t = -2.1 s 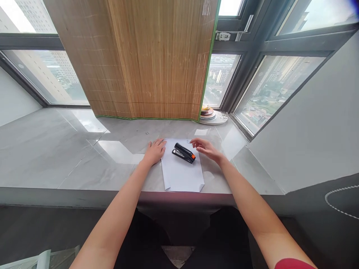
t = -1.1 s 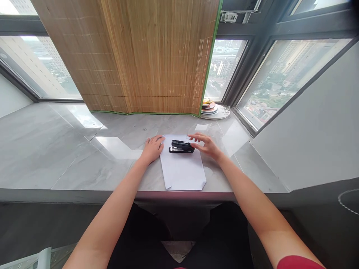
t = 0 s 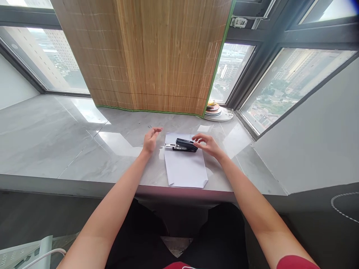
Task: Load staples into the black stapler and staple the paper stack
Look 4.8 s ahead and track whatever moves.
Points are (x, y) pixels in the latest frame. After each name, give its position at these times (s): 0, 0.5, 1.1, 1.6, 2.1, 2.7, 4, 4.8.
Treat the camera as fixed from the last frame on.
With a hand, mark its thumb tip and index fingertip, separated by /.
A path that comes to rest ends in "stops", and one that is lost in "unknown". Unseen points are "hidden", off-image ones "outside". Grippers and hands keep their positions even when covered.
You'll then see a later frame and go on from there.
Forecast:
black stapler with orange button: (185, 146) (180, 143) (160, 138) (182, 147) (185, 149) stops
short silver staple strip: hidden hidden hidden (151, 136) (154, 136) hidden (210, 128) (210, 128)
left hand: (158, 133)/(162, 131) (155, 130)/(159, 129) (151, 132)/(153, 129) (142, 125)/(157, 126) (142, 124)/(163, 125) (138, 124)/(148, 125) (156, 132)/(156, 128) (157, 125)/(156, 124)
right hand: (193, 143)/(192, 141) (182, 145)/(181, 141) (167, 141)/(159, 140) (183, 149)/(184, 146) (156, 136)/(153, 138) (208, 127)/(209, 130) (201, 138)/(202, 140) (189, 143)/(188, 138)

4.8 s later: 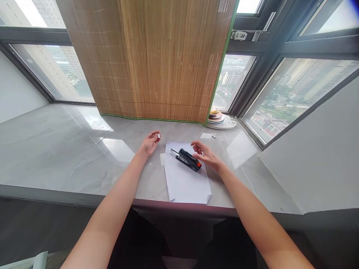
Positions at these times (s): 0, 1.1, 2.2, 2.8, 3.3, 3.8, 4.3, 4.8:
black stapler with orange button: (188, 160) (188, 154) (193, 152) (192, 145) (208, 142) (200, 145) (193, 146) (189, 147)
short silver staple strip: (159, 136) (173, 149) hidden hidden hidden hidden hidden hidden
left hand: (159, 134)/(158, 132) (177, 153)/(172, 151) (177, 156)/(178, 150) (178, 151)/(178, 144) (170, 144)/(174, 145) (175, 147)/(178, 144) (187, 161)/(194, 154) (187, 162)/(195, 154)
right hand: (192, 153)/(191, 147) (189, 155)/(183, 148) (194, 151)/(186, 146) (197, 145)/(190, 139) (213, 142)/(207, 136) (203, 145)/(197, 140) (196, 145)/(190, 139) (194, 145)/(187, 141)

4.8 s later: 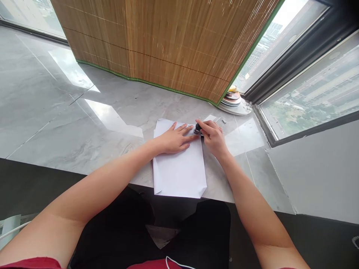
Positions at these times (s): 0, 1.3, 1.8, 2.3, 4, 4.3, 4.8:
black stapler with orange button: (199, 129) (198, 129) (198, 130) (205, 128) (184, 137) (182, 134) (213, 140)
white paper stack: (179, 158) (179, 158) (179, 158) (179, 158) (179, 158) (176, 157) (207, 160)
left hand: (189, 146)/(200, 138) (188, 145)/(199, 138) (189, 145)/(199, 138) (188, 144)/(198, 137) (150, 99)/(148, 107) (149, 97)/(143, 106) (151, 101)/(145, 106)
right hand: (202, 128)/(194, 120) (203, 129)/(194, 122) (202, 130)/(192, 123) (206, 130)/(199, 120) (217, 122)/(221, 131) (185, 137)/(184, 131) (214, 146)/(214, 142)

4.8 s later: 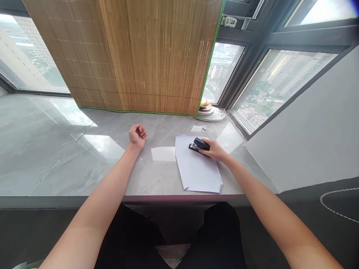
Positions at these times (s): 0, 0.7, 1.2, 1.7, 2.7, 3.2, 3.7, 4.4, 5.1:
black stapler with orange button: (200, 146) (140, 150) stops
white paper stack: (197, 164) (131, 167) stops
left hand: (141, 126)/(137, 131) (141, 127)/(138, 131) (139, 125)/(138, 130) (111, 138)/(103, 136) (111, 139)/(104, 137) (110, 139)/(104, 137) (104, 145)/(102, 140) (99, 155)/(99, 148) (99, 156)/(99, 150)
right hand: (198, 150)/(198, 147) (225, 137)/(233, 142) (221, 139)/(223, 144) (217, 136)/(218, 141) (143, 135)/(143, 127) (173, 136)/(174, 141) (223, 149)/(221, 152) stops

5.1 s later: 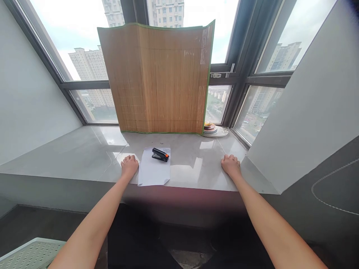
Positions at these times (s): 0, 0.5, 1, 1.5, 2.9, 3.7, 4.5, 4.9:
black stapler with orange button: (160, 155) (160, 155) (160, 155) (160, 155) (188, 158) stops
white paper stack: (155, 167) (155, 167) (154, 167) (165, 170) (186, 168) stops
left hand: (135, 160)/(134, 157) (134, 160)/(134, 157) (142, 159)/(143, 158) (163, 165)/(158, 158) (173, 165)/(174, 159) stops
right hand: (224, 159)/(225, 160) (225, 160)/(225, 161) (225, 160)/(224, 161) (225, 160)/(224, 160) (192, 159)/(188, 154) (198, 165)/(195, 158) (197, 165)/(195, 157) (191, 164)/(191, 155)

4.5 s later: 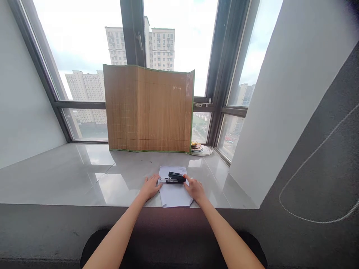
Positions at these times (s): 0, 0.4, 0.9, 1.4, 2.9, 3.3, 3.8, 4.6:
black stapler with orange button: (176, 178) (175, 178) (163, 175) (164, 175) (174, 178) stops
left hand: (161, 184)/(162, 177) (161, 183)/(162, 177) (148, 173)/(155, 170) unknown
right hand: (185, 183)/(183, 175) (179, 182)/(179, 173) (175, 178)/(169, 174) (175, 179)/(169, 174) (174, 182)/(172, 182) (173, 180)/(171, 179) (200, 156)/(197, 155) (201, 184)/(199, 186)

